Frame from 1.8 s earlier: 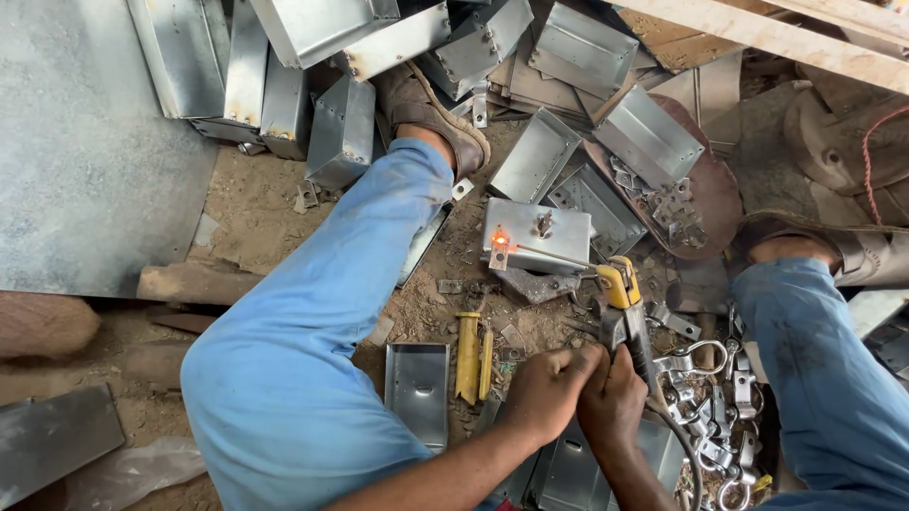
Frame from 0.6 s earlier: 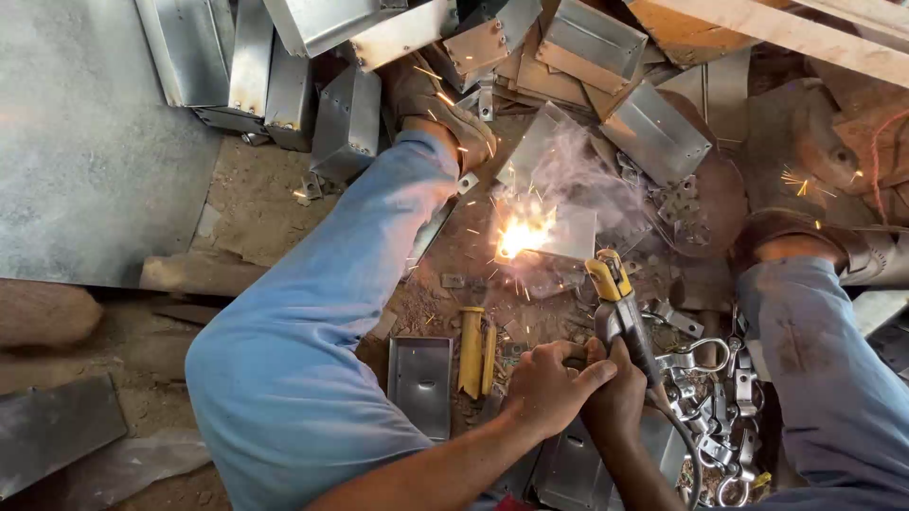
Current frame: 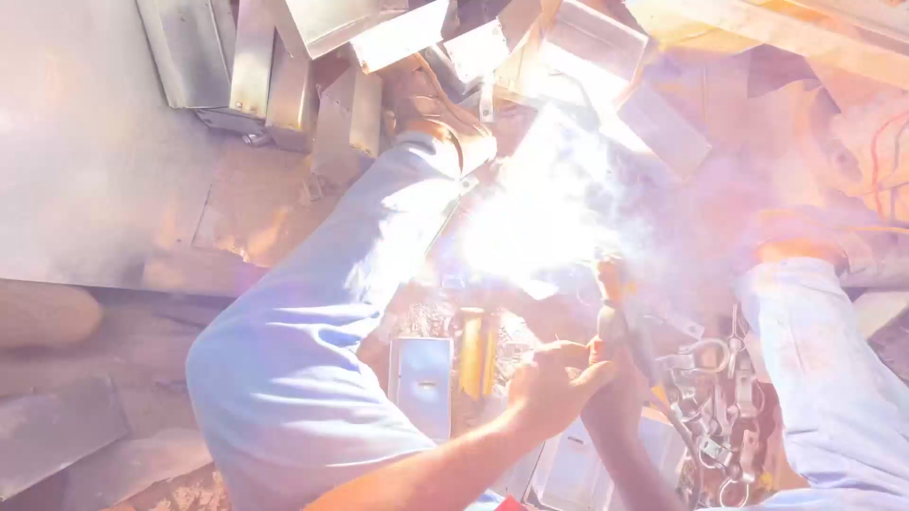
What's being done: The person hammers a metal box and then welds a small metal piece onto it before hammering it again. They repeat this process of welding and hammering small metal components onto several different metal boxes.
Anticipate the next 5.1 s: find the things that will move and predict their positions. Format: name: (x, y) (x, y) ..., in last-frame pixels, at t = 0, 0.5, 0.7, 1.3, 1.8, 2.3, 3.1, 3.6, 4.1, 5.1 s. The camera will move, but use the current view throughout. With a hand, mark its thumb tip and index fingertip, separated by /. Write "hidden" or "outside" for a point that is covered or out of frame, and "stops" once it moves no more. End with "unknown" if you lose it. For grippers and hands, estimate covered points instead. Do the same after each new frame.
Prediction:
yellow and black welding electrode holder: (616, 301) (620, 298) (600, 294) (583, 290) (581, 287) (605, 292) (583, 286) (581, 283) (676, 282) (798, 286)
left hand: (612, 372)/(587, 359) (607, 355)/(597, 355) (587, 339)/(584, 344) (571, 332)/(574, 345) (568, 328)/(570, 340) (579, 335)/(580, 346) (572, 328)/(576, 346) (570, 326)/(572, 340) (595, 347)/(586, 346) (605, 202)/(606, 196)
right hand: (596, 343)/(601, 358) (591, 345)/(603, 359) (585, 341)/(587, 350) (571, 342)/(574, 345) (569, 337)/(573, 342) (580, 337)/(581, 332) (571, 339)/(577, 346) (567, 336)/(575, 342) (644, 326)/(634, 343) (754, 308)/(732, 317)

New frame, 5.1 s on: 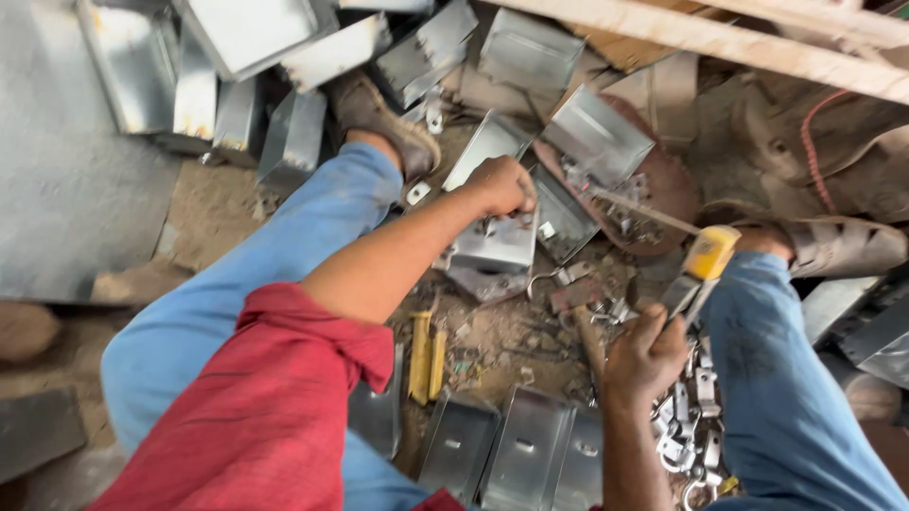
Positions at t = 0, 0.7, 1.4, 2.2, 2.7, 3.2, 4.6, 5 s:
yellow and black welding electrode holder: (696, 281) (670, 287) (673, 285) (624, 282) (617, 281) (615, 281) (610, 282) (606, 282)
right hand: (657, 305)/(640, 315) (636, 317)/(618, 324) (639, 313)/(619, 320) (594, 311)/(584, 328) (586, 311)/(579, 328) (585, 313)/(578, 329) (581, 315)/(579, 331) (578, 315)/(576, 330)

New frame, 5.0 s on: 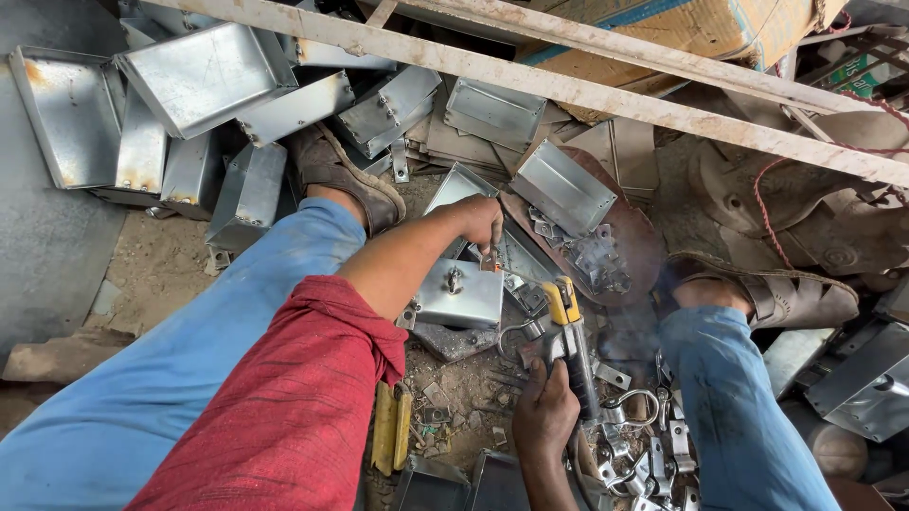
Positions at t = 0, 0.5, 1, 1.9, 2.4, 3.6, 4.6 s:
yellow and black welding electrode holder: (567, 326) (569, 325) (589, 326) (533, 333) (518, 342) (512, 340) (541, 340)
left hand: (481, 246)/(494, 238) (481, 232)/(495, 222) (481, 251)/(496, 227) (528, 422)/(505, 379) (525, 410)/(514, 375) (521, 405)/(504, 369) (533, 417)/(513, 373)
right hand: (540, 362)/(539, 377) (542, 360)/(543, 371) (555, 359)/(553, 371) (514, 375)/(521, 377) (506, 388)/(509, 386) (499, 382)/(506, 377) (523, 376)/(516, 391)

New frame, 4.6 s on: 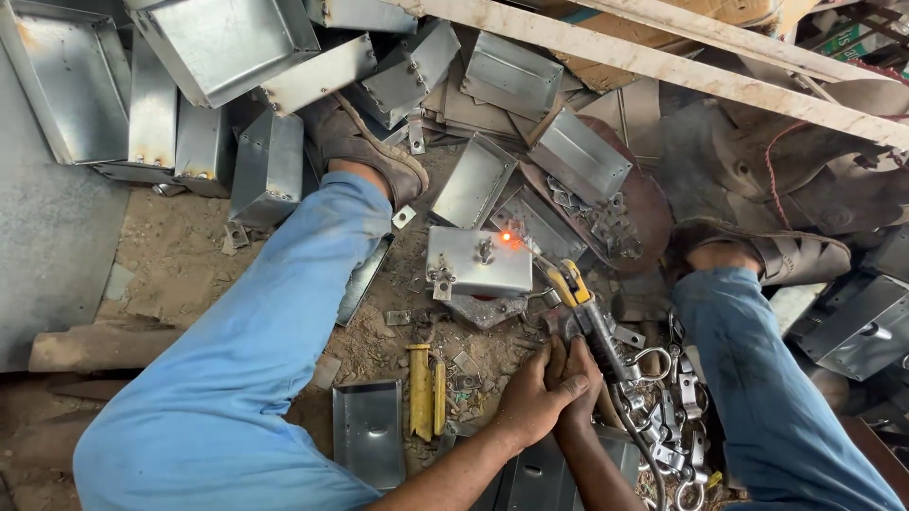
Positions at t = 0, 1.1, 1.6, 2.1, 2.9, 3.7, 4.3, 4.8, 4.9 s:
yellow and black welding electrode holder: (581, 308) (583, 313) (586, 303) (584, 303) (667, 341) (640, 350) (646, 365) stops
left hand: (587, 381)/(557, 340) (585, 381)/(559, 337) (585, 384)/(558, 335) (585, 382)/(556, 337) (608, 413)/(604, 380) (555, 484)/(553, 425) (452, 332)/(449, 325) (494, 231)/(467, 228) (486, 225)/(462, 231)
right hand: (564, 343)/(557, 357) (572, 341)/(560, 354) (560, 339)/(564, 349) (561, 337)/(562, 342) (658, 349)/(642, 354) (645, 340)/(637, 342) (786, 439)/(761, 418) (706, 432)/(681, 416) (704, 431)/(678, 415)

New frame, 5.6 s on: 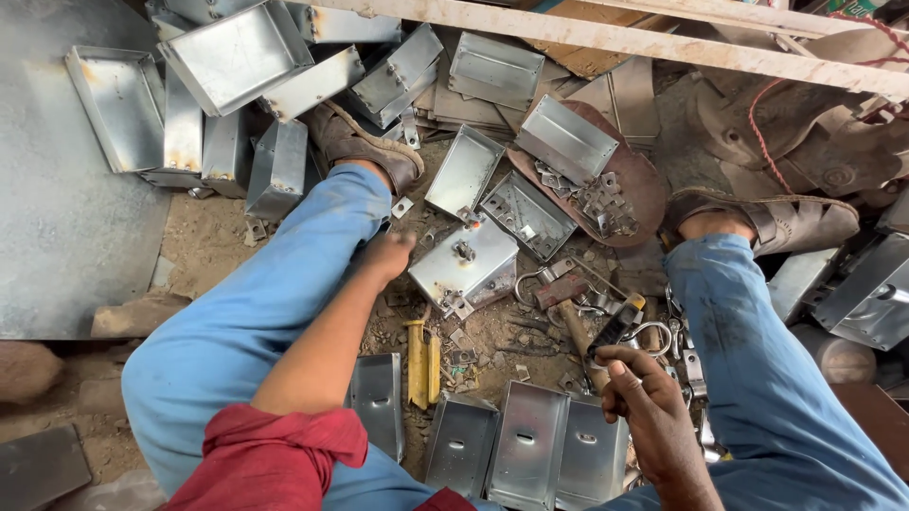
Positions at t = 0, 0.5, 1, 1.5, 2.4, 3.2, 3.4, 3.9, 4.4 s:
metal box with latch and tabs: (463, 263) (475, 262) (502, 378) (694, 426) hidden hidden hidden hidden hidden
open galvanized metal box: hidden hidden hidden hidden hidden (184, 281) (150, 222) (201, 222) (177, 238)
left hand: (414, 230)/(407, 236) (435, 274)/(435, 273) (470, 352)/(475, 351) (452, 282)/(467, 224) (245, 287)/(234, 279) (162, 295)/(158, 286) (124, 247)/(107, 245) (238, 243)/(225, 225) (368, 347)/(372, 342)
right hand: (615, 362)/(596, 359) (606, 365)/(590, 359) (511, 388)/(514, 363) (703, 418)/(707, 404) (579, 189)/(588, 179) (651, 288)/(658, 273) (726, 384)/(729, 368) (570, 361)/(569, 340) (541, 368)/(545, 348)

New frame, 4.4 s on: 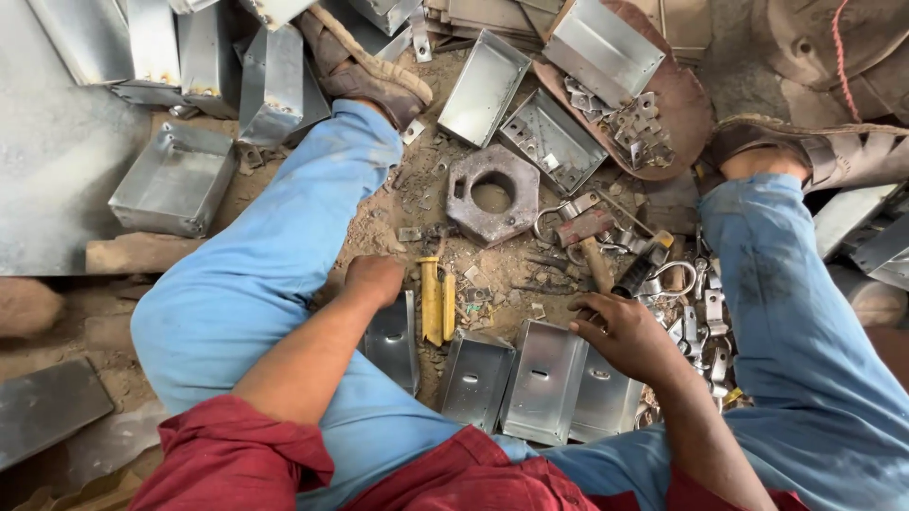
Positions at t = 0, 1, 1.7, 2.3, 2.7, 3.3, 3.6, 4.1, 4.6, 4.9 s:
slotted metal box lid: (389, 341) (489, 199) stops
shiny metal ring handle: hidden hidden hidden hidden (643, 247) (522, 280) (519, 286) (527, 298) (520, 295) (489, 240)
left hand: (383, 293)/(387, 288) (435, 188)/(424, 183) (502, 269)/(495, 262) (512, 274)/(507, 266) (560, 308)/(550, 264) (545, 287)/(515, 318) (520, 266)/(504, 288) (534, 266)/(496, 302) (515, 263)/(506, 285) (472, 213)/(473, 233)
right hand: (571, 324)/(574, 303) (669, 292)/(673, 288) (633, 294)/(649, 276) (681, 285)/(697, 285) (659, 248)/(660, 247) (532, 294)/(518, 284) (507, 295)/(508, 300) (527, 302)/(548, 276) (536, 286)/(546, 246) (560, 247)/(578, 230)

